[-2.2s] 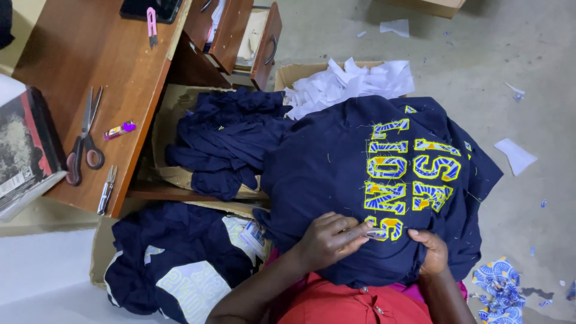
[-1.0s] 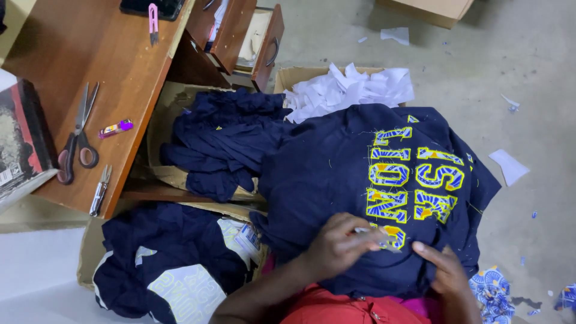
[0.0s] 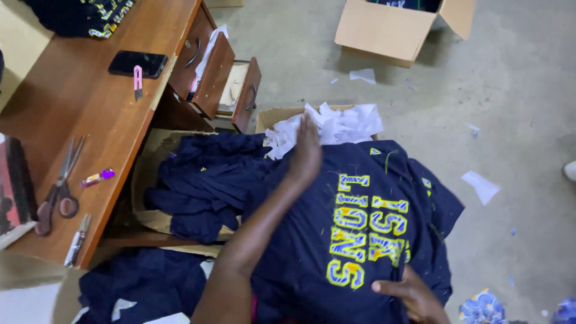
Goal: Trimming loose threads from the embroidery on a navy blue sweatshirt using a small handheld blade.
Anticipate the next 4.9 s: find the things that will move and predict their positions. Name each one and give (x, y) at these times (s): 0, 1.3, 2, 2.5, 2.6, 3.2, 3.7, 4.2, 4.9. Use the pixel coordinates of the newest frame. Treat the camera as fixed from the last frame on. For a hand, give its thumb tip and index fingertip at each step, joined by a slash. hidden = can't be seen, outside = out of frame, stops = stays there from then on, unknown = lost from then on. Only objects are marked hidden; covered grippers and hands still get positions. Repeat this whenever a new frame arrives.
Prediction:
navy sweatshirt with ISK LIONS embroidery: (347, 229) (349, 220) (347, 227) (336, 231) (338, 232) (337, 226) (340, 230) (337, 229) (333, 230)
small red-handled thread snips: hidden hidden hidden (315, 267) (316, 269) (324, 249) (299, 224) (305, 240) (301, 238)
left hand: (327, 149)/(329, 147) (361, 241)/(379, 226) (354, 282)/(375, 274) (327, 267)/(338, 274) (326, 265)/(337, 273) (336, 260)/(335, 233) (316, 228)/(314, 233) (315, 245)/(314, 230) (306, 241)/(307, 225)
right hand: (375, 286)/(374, 251) (384, 280)/(378, 249) (394, 269)/(393, 253) (331, 238)/(322, 217) (333, 240)/(323, 223) (349, 303)/(340, 301) (346, 251)/(339, 234) (339, 235)/(340, 240) (338, 248)/(336, 252)

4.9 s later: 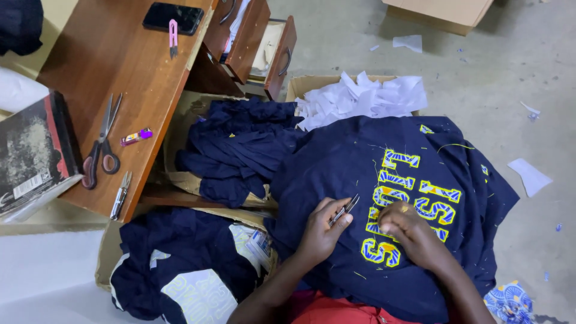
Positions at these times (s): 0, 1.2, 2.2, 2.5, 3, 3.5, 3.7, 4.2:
small red-handled thread snips: (344, 212) (358, 213) (356, 205) (350, 218) (350, 255) (407, 275) (385, 260) (368, 228)
left hand: (350, 215)/(351, 199) (354, 220)/(356, 203) (351, 217)/(356, 201) (361, 231)/(357, 211) (368, 255)/(368, 255) (394, 268)/(400, 267) (395, 260)/(398, 234) (365, 236)/(368, 221)
right hand: (384, 225)/(379, 229) (379, 203)/(380, 210) (386, 206)/(386, 214) (442, 199)/(439, 196) (491, 252)/(480, 247) (401, 238)/(395, 220) (418, 246)/(413, 234) (425, 242)/(410, 219)

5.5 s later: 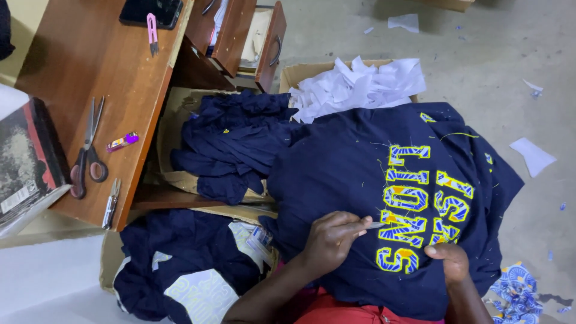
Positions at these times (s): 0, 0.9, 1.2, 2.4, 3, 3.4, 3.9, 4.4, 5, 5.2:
small red-handled thread snips: (372, 226) (367, 221) (368, 222) (377, 219) (376, 213) (372, 212) (375, 211) (376, 214) (374, 212) (371, 210)
left hand: (361, 228)/(371, 219) (363, 230)/(363, 214) (363, 231)/(364, 215) (371, 225)/(376, 212) (369, 217)/(376, 204) (364, 216)/(373, 202) (367, 217)/(375, 203) (366, 217)/(376, 208) (365, 215)/(374, 205) (365, 217)/(371, 201)
right hand: (434, 284)/(420, 261) (424, 290)/(414, 259) (423, 274)/(412, 240) (420, 260)/(410, 227) (421, 263)/(409, 229) (422, 262)/(408, 227) (420, 262)/(407, 229) (420, 265)/(414, 248) (417, 260)/(411, 237) (419, 260)/(410, 228)

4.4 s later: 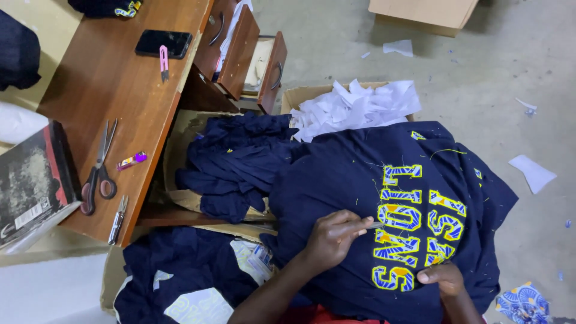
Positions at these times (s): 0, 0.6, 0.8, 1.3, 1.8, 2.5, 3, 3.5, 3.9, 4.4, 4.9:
small red-handled thread snips: (373, 225) (371, 222) (367, 221) (367, 221) (379, 224) (377, 218) (377, 219) (379, 221) (380, 221) (384, 237) (391, 242)
left hand: (363, 228)/(372, 218) (362, 226)/(370, 215) (363, 228)/(367, 212) (360, 228)/(367, 213) (369, 229)/(380, 222) (368, 224)/(377, 212) (369, 224)/(377, 211) (368, 222)/(381, 215) (370, 224)/(381, 218) (374, 238)/(381, 224) (377, 242)/(390, 236)
right hand: (422, 279)/(415, 263) (419, 275)/(412, 252) (420, 274)/(411, 242) (421, 276)/(412, 245) (420, 279)/(411, 249) (419, 282)/(409, 249) (416, 280)/(407, 247) (416, 281)/(408, 250) (415, 281)/(407, 247) (409, 267)/(411, 233) (413, 269)/(412, 233)

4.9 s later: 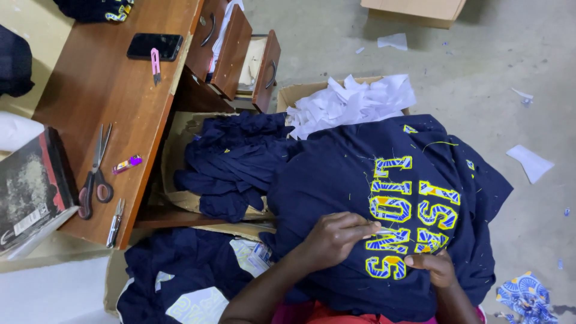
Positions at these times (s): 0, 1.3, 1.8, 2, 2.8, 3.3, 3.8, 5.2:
small red-handled thread snips: (380, 232) (367, 234) (370, 237) (374, 236) (376, 239) (374, 234) (372, 234) (383, 231)
left hand: (366, 233)/(378, 226) (356, 240)/(365, 226) (365, 242)/(374, 228) (365, 240)/(375, 231) (362, 243)/(377, 235) (358, 236)/(371, 229) (362, 239)/(373, 225) (363, 233)/(380, 225)

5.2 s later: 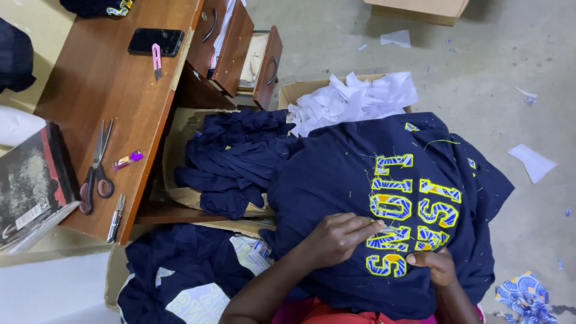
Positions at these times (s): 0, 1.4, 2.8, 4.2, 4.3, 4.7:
small red-handled thread snips: (383, 229) (388, 219) (385, 214) (393, 214) (389, 211) (386, 220)
left hand: (364, 232)/(381, 224) (376, 229)/(386, 216) (375, 224)/(384, 208) (375, 221)/(391, 210) (378, 221)/(391, 209) (385, 228)/(391, 212)

